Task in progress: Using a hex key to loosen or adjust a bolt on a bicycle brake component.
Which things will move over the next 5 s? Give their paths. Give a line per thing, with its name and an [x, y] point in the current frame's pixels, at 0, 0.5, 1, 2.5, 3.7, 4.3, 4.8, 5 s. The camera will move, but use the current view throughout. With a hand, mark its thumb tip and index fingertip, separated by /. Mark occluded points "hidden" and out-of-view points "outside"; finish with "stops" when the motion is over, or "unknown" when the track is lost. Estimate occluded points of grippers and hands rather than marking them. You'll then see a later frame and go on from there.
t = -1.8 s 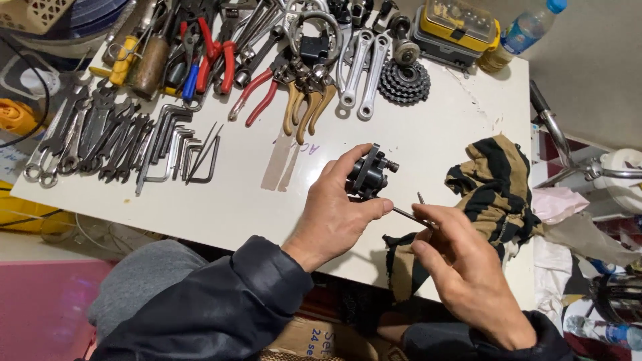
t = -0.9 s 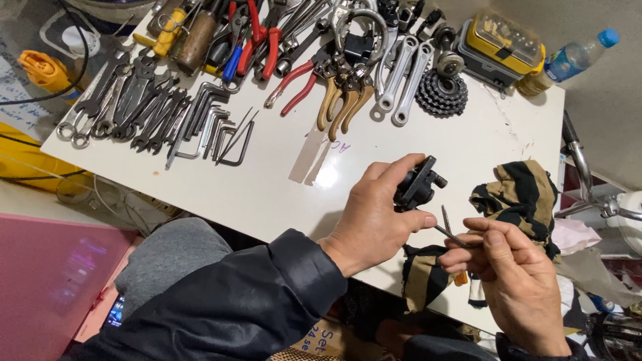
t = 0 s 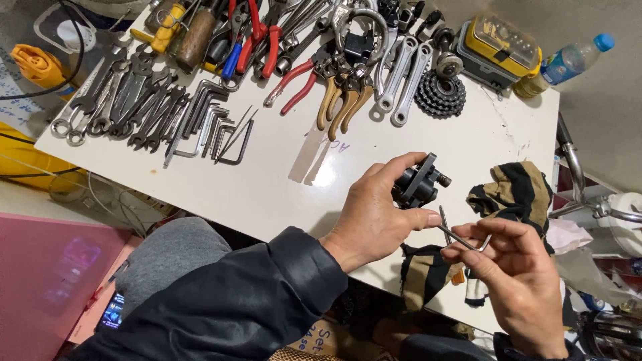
black bicycle brake caliper: [418, 183] [422, 181] [422, 182] [431, 202] [417, 186] [416, 186] [417, 188] [410, 184]
left hand: [439, 219]/[424, 155] [442, 216]/[430, 153] [446, 216]/[430, 155] [438, 198]/[440, 188] [423, 182]/[418, 164] [426, 188]/[418, 169] [431, 188]/[419, 167] [422, 178]/[413, 163]
right hand: [470, 257]/[479, 229] [475, 247]/[450, 250] [462, 270]/[463, 231] [477, 267]/[481, 257] [475, 274]/[473, 235] [477, 264]/[470, 250] [491, 258]/[479, 269] [502, 271]/[489, 278]

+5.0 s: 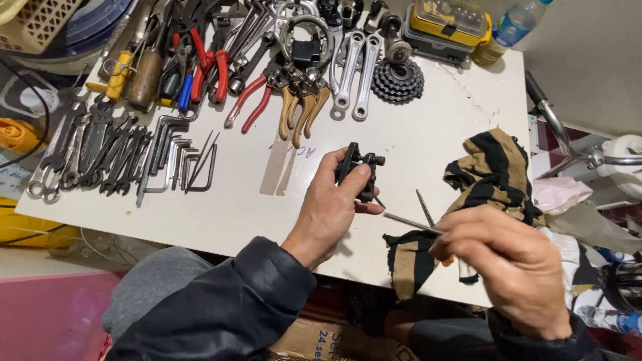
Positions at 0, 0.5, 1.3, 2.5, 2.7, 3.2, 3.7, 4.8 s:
black bicycle brake caliper: [358, 172] [370, 186] [371, 181] [367, 176] [375, 181] [370, 176] [361, 169] [371, 176]
long steel hex key: [411, 223] [424, 197] [431, 207] [424, 189] [435, 205] [430, 197] [421, 183] [431, 193]
left hand: [363, 165]/[360, 152] [380, 180]/[374, 162] [385, 189]/[379, 161] [381, 179]/[375, 158] [388, 189]/[384, 167] [384, 182]/[380, 159] [377, 175]/[371, 154] [385, 184]/[381, 164]
right hand: [449, 240]/[438, 249] [450, 221]/[442, 223] [465, 203]/[453, 198] [436, 227]/[450, 201] [476, 209]/[457, 206] [451, 212]/[459, 202] [426, 238]/[445, 204] [458, 210]/[447, 220]

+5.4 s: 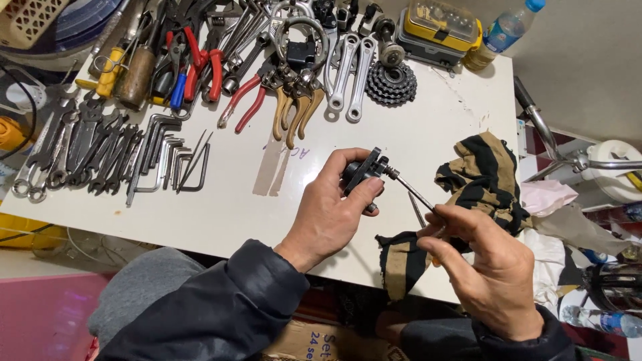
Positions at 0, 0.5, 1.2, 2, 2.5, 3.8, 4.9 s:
right hand: [423, 240]/[436, 208] [460, 225]/[436, 210] [440, 227]/[454, 210] [447, 219]/[465, 195] [445, 216]/[453, 197] [461, 210]/[433, 213] [441, 220]/[438, 205]

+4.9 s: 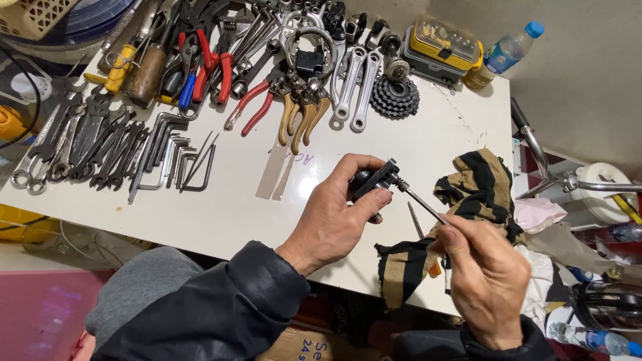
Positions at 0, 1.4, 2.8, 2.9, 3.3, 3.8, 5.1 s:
black bicycle brake caliper: [374, 185] [367, 188] [377, 190] [376, 189] [386, 184] [382, 184] [390, 185]
long steel hex key: [425, 207] [398, 225] [413, 229] [418, 228] [431, 222] [431, 214] [439, 223]
left hand: [386, 193]/[385, 171] [365, 170]/[374, 161] [374, 173]/[379, 164] [361, 166]/[380, 163] [367, 175]/[381, 157] [370, 178]/[378, 161] [374, 181]/[388, 152]
right hand: [443, 231]/[442, 216] [416, 245]/[414, 234] [447, 227]/[434, 221] [453, 230]/[445, 222] [466, 238]/[463, 219] [463, 234]/[460, 208] [476, 236]/[458, 225]

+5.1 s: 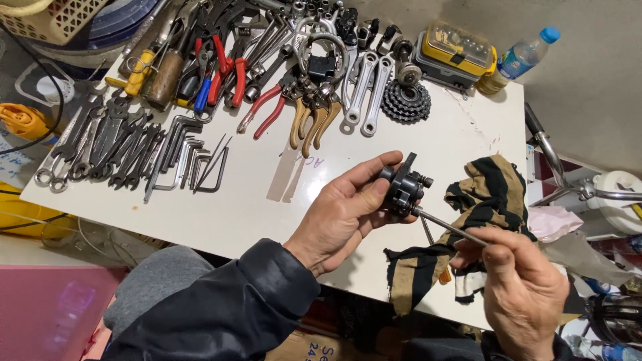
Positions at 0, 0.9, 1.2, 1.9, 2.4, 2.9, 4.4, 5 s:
long steel hex key: [451, 229] [438, 223] [451, 243] [456, 230] [449, 228] [449, 221] [454, 242] [452, 236]
left hand: [387, 185]/[401, 157] [389, 184]/[393, 155] [401, 198]/[407, 163] [398, 195]/[405, 161] [402, 205]/[404, 170] [396, 194]/[397, 160] [403, 209]/[409, 173] [402, 208]/[406, 173]
right hand: [489, 243]/[471, 232] [455, 270]/[458, 229] [488, 235]/[456, 242] [472, 244]/[464, 227] [466, 238]/[456, 227] [465, 254]/[465, 225] [481, 256]/[487, 222] [471, 256]/[473, 245]

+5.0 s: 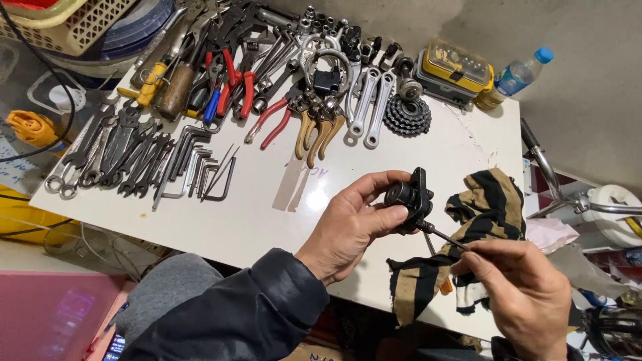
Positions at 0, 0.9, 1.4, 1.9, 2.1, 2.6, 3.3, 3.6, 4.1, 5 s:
black bicycle brake caliper: [409, 202] [419, 210] [411, 204] [406, 206] [402, 211] [402, 217] [412, 222] [410, 219] [413, 220] [361, 201]
long steel hex key: [451, 241] [458, 228] [456, 222] [449, 221] [449, 223] [447, 229] [456, 237] [450, 233] [450, 238] [382, 217]
left hand: [405, 212]/[408, 179] [415, 232]/[409, 174] [396, 199]/[412, 183] [391, 195]/[398, 204] [387, 198]/[401, 201] [390, 204]/[406, 204] [399, 213]/[420, 201] [398, 209]/[418, 199] [400, 212]/[420, 200] [359, 183]/[359, 183]
right hand: [469, 260]/[472, 249] [477, 246]/[469, 237] [474, 244]/[466, 231] [468, 244]/[465, 231] [467, 243]/[467, 232] [467, 251]/[464, 237] [464, 252]/[481, 239] [469, 252]/[456, 254] [474, 249]/[452, 245] [395, 236]/[395, 234]

